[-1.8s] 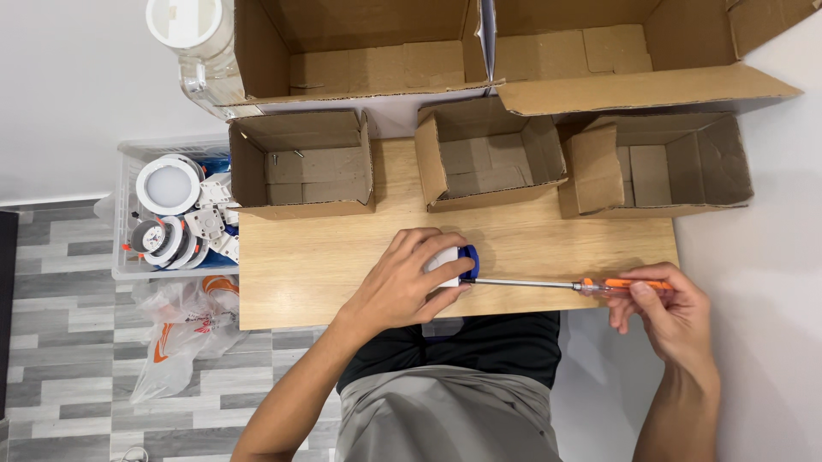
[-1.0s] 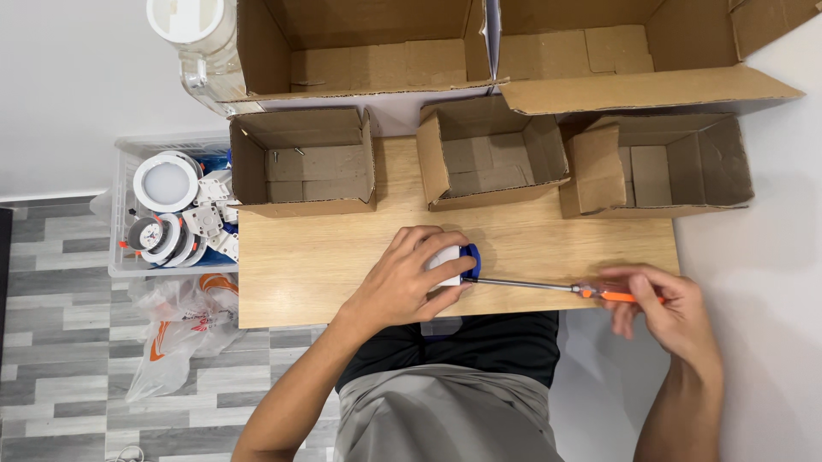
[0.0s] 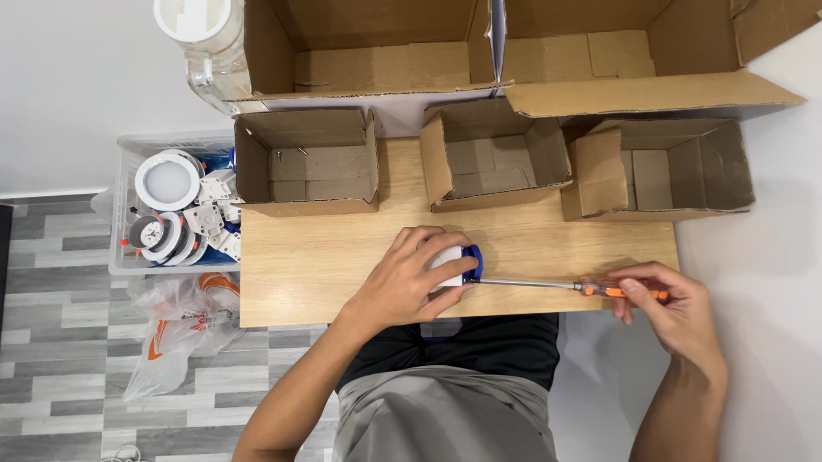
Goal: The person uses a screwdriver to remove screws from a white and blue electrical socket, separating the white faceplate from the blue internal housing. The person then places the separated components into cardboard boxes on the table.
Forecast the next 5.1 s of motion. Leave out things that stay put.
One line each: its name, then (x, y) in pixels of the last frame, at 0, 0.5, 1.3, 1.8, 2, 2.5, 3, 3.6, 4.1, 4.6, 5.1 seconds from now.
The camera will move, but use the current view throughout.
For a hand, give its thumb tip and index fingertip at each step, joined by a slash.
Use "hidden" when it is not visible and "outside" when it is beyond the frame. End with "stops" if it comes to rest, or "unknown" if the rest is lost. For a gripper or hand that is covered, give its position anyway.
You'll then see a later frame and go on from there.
left hand: (471, 281)/(472, 266) (471, 281)/(473, 266) (470, 281)/(473, 265) (471, 281)/(473, 265) (471, 281)/(474, 265) (471, 282)/(473, 266) (471, 281)/(474, 265) (471, 281)/(474, 264) (471, 281)/(474, 265) (472, 283)/(473, 266) (480, 300)/(486, 275)
right hand: (624, 282)/(612, 279) (612, 303)/(619, 259) (623, 297)/(623, 259) (628, 305)/(635, 286) (617, 304)/(626, 276) (628, 302)/(636, 282) (632, 279)/(613, 283) (636, 270)/(608, 275) (622, 306)/(638, 279) (622, 315)/(636, 314) (629, 311)/(651, 311)

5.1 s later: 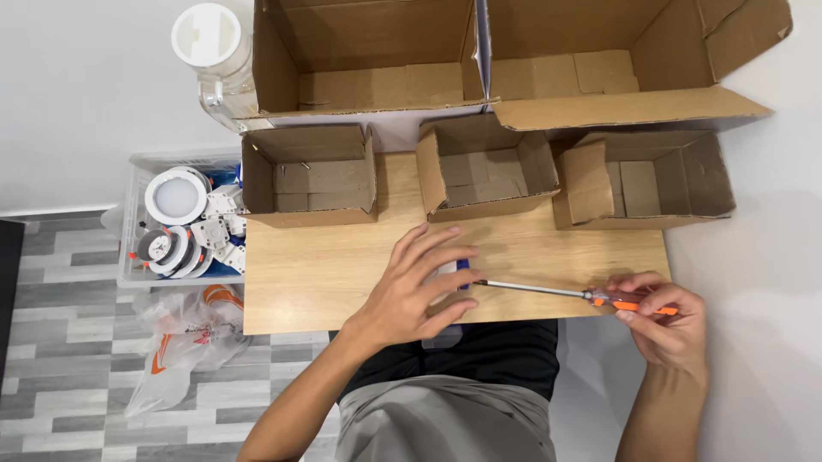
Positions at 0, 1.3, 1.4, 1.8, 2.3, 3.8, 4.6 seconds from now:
left hand: (474, 303)/(479, 278) (469, 304)/(464, 258) (467, 306)/(463, 272) (472, 290)/(466, 260) (468, 285)/(466, 265) stops
right hand: (623, 316)/(643, 315) (657, 289)/(658, 276) (650, 288)/(653, 277) (639, 290)/(641, 279) (634, 287)/(634, 278) (618, 278)/(610, 284) (616, 278)/(613, 277)

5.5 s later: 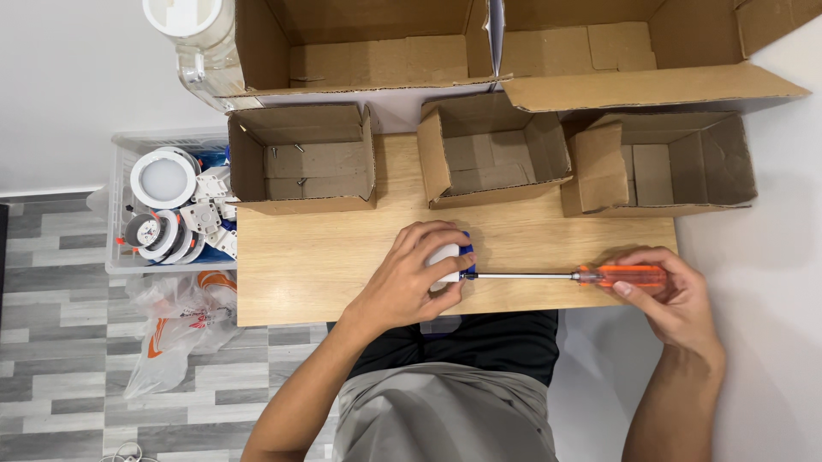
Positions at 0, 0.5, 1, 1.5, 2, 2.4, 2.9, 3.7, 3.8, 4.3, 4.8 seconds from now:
orange-handled screwdriver: (573, 276) (576, 281) (576, 276) (579, 281) (583, 277) (582, 286) (582, 291) (577, 275) (575, 275) (571, 272) (570, 262)
white socket housing: (443, 262) (443, 262) (444, 263) (445, 264) (444, 268) (444, 283) (446, 291) (445, 258) (446, 257) (440, 253) (439, 249)
blue socket body: (467, 255) (468, 256) (468, 256) (468, 258) (469, 268) (464, 275) (462, 280) (459, 247) stops
left hand: (469, 278)/(470, 263) (466, 277)/(470, 263) (467, 278)/(471, 263) (467, 278)/(472, 263) (461, 289)/(466, 282) (459, 294)/(461, 292) (448, 294)/(453, 297) (453, 267)/(457, 261) stops
right hand: (618, 287)/(621, 267) (630, 271)/(612, 274) (627, 305)/(627, 263) (631, 303)/(646, 299) (632, 305)/(656, 304) (630, 314)/(654, 314) (633, 318)/(654, 317) (635, 294)/(648, 284) (633, 293)/(645, 283) (633, 281)/(635, 267) (631, 271)/(636, 257)

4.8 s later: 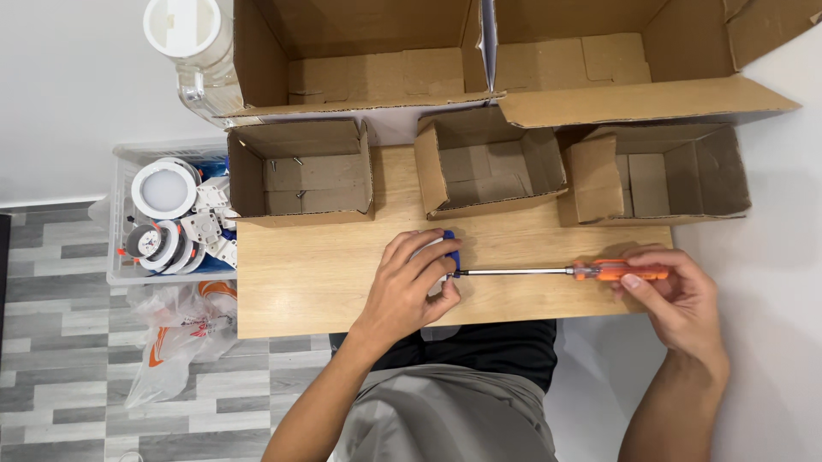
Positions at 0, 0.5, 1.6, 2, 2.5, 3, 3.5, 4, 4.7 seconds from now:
orange-handled screwdriver: (566, 271) (567, 278) (566, 246) (544, 246) stops
white socket housing: (437, 261) (437, 262) (429, 263) (429, 263) (431, 266) (430, 263) (384, 266) (370, 265) (370, 265)
blue socket body: (453, 253) (452, 254) (456, 262) (456, 262) (455, 262) (454, 261) (455, 262) (478, 272) (482, 277)
left hand: (448, 272)/(451, 269) (447, 272)/(449, 272) (448, 292)/(441, 284) (316, 181)/(318, 180) (450, 272)/(439, 244) (448, 255)/(443, 236) (396, 259)/(392, 242) (486, 289)/(487, 250) (473, 266)/(477, 256)
right hand: (627, 280)/(632, 266) (625, 269)/(605, 269) (618, 273)/(636, 262) (587, 276)/(604, 268) (560, 278)/(579, 259) (448, 283)/(444, 232) (451, 286)/(455, 234) (472, 289)/(492, 240) (467, 296)/(498, 245)

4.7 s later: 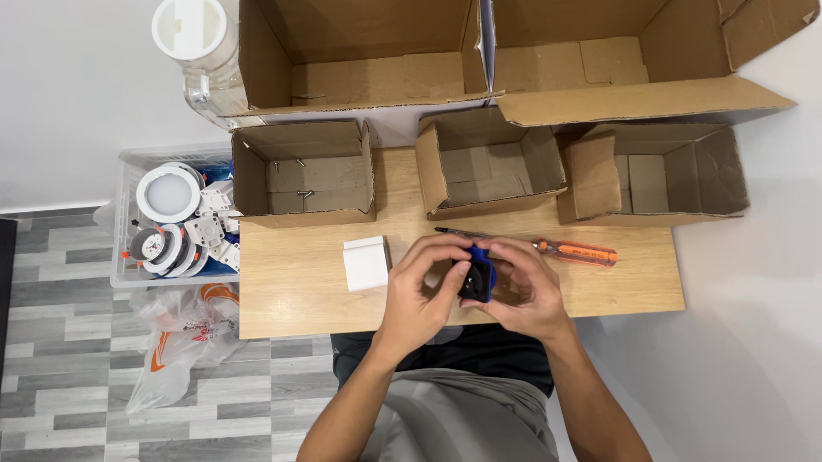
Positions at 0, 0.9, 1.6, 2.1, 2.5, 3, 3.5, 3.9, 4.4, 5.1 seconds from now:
orange-handled screwdriver: (536, 244) (536, 244) (536, 244) (536, 244) (536, 244) (536, 244) (536, 244) (532, 249) (572, 321) (552, 334)
blue socket body: (477, 275) (492, 268) (486, 270) (482, 271) (478, 274) (467, 268) (448, 268) (442, 280) (440, 285) (444, 292)
black rubber gasket: hidden (502, 288) (643, 199) stops
left hand: (468, 264)/(472, 254) (501, 266)/(499, 264) (615, 254)/(623, 222) (449, 268)/(452, 241) (445, 270)/(464, 241) (475, 296)/(457, 245) (459, 291)/(452, 238) (479, 295)/(455, 259) (472, 294)/(455, 269) (464, 299)/(456, 275)
right hand: (462, 294)/(493, 243) (461, 289)/(485, 242) (464, 292)/(482, 248) (466, 292)/(489, 243) (461, 298)/(485, 251) (459, 286)/(477, 253) (537, 276)/(558, 253) (540, 264)/(551, 244) (577, 343)/(577, 314) (569, 345)/(558, 330)

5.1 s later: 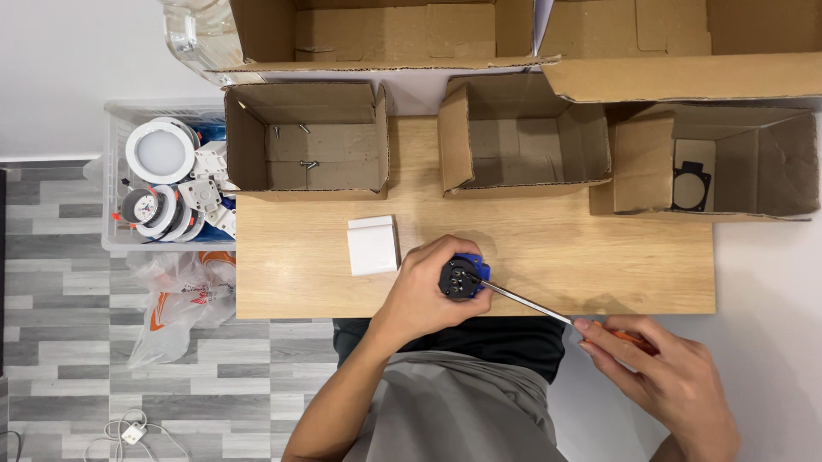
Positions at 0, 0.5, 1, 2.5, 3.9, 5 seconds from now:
orange-handled screwdriver: (568, 321) (563, 328) (566, 331) (561, 330) (558, 336) (546, 251)
blue socket body: (464, 277) (464, 286) (462, 287) (461, 285) (471, 292) (475, 249)
left hand: (484, 286)/(478, 259) (478, 297)/(480, 277) (479, 299)/(479, 276) (472, 301)/(476, 277) (479, 313)/(483, 282) (484, 277)/(476, 224)
right hand: (592, 339)/(585, 324) (592, 359)/(574, 326) (596, 362)/(580, 333) (586, 364)/(571, 333) (587, 361)/(563, 335) (566, 276)/(549, 266)

